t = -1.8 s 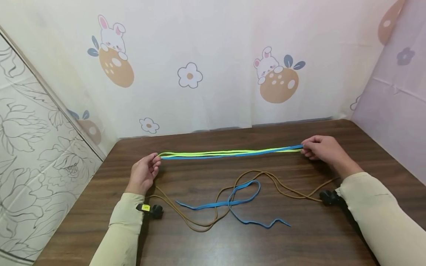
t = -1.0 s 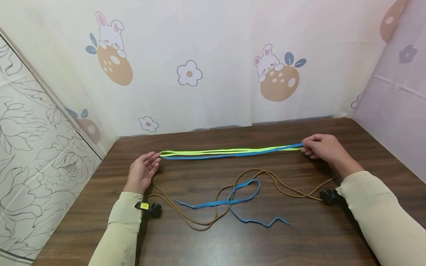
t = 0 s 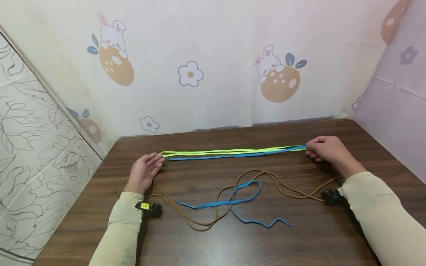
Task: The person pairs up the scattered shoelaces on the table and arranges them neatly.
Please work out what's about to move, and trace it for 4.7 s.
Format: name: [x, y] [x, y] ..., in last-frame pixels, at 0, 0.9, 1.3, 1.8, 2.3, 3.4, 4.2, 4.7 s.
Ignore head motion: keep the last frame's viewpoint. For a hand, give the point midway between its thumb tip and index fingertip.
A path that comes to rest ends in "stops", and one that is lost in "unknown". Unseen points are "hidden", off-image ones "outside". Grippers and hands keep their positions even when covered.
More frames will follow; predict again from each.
left hand: [159, 154] [159, 155] [159, 154] [157, 154] [159, 152] [173, 148] [190, 149] [199, 154]
right hand: [315, 145] [319, 148] [320, 147] [322, 146] [325, 142] [313, 143] [300, 140] [290, 143]

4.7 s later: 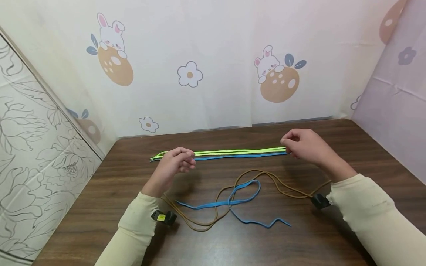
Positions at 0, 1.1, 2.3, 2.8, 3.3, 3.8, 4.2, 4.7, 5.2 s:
flat blue shoelace: [252, 182] [252, 182] [252, 182] [252, 182] [252, 182] [249, 187] [253, 190] [252, 190] [248, 195]
left hand: [198, 155] [206, 162] [217, 185] [218, 202] [216, 208] [214, 209] [214, 210] [214, 209] [212, 203]
right hand: [289, 143] [276, 153] [252, 193] [251, 210] [254, 219] [254, 224] [256, 227] [256, 226] [259, 216]

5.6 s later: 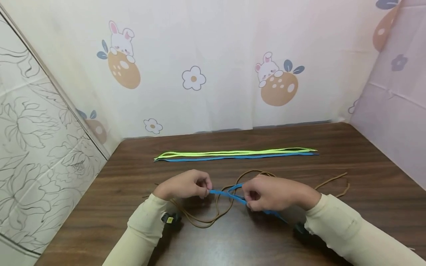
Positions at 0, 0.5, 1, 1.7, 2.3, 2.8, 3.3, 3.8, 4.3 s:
flat blue shoelace: [238, 186] [238, 192] [245, 193] [249, 195] [248, 196] [246, 197] [240, 195] [237, 193] [232, 187]
left hand: [214, 193] [213, 187] [210, 178] [207, 173] [205, 170] [204, 169] [201, 164] [197, 160] [193, 158]
right hand: [257, 205] [255, 193] [257, 182] [257, 178] [259, 173] [260, 168] [262, 160] [267, 156] [270, 153]

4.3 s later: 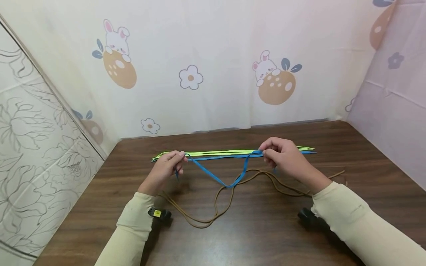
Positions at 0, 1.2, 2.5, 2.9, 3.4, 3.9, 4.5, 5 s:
flat blue shoelace: [230, 187] [226, 163] [230, 150] [230, 148] [230, 149] [230, 151] stops
left hand: [191, 158] [182, 153] [178, 153] [178, 154] [177, 156] [173, 157] [170, 157] [169, 158]
right hand: [269, 152] [286, 142] [298, 140] [299, 141] [300, 142] [301, 142] [305, 142] [308, 145]

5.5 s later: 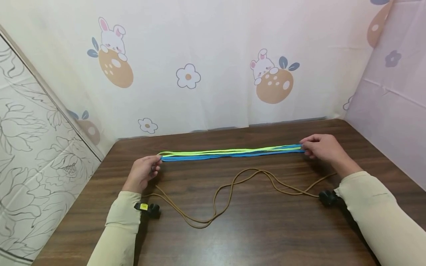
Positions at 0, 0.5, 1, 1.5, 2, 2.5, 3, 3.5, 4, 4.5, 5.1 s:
left hand: [166, 159] [163, 158] [163, 158] [162, 157] [159, 154] [162, 153] [176, 159] [193, 168] [206, 182] [216, 194] [224, 208]
right hand: [310, 144] [310, 146] [311, 147] [313, 147] [317, 145] [317, 143] [310, 145] [298, 150] [286, 158] [281, 167] [278, 174]

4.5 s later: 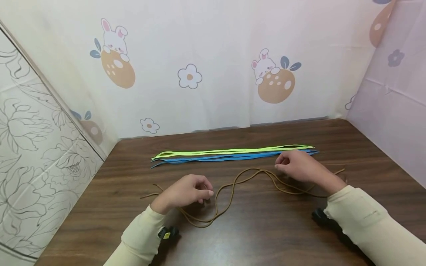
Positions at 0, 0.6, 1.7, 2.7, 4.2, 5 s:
round brown shoelace: [237, 177] [237, 177] [238, 176] [231, 174] [231, 176] [230, 163]
left hand: [219, 194] [226, 208] [222, 208] [213, 171] [203, 163] [195, 160]
right hand: [282, 167] [279, 174] [279, 177] [277, 176] [278, 183] [283, 155]

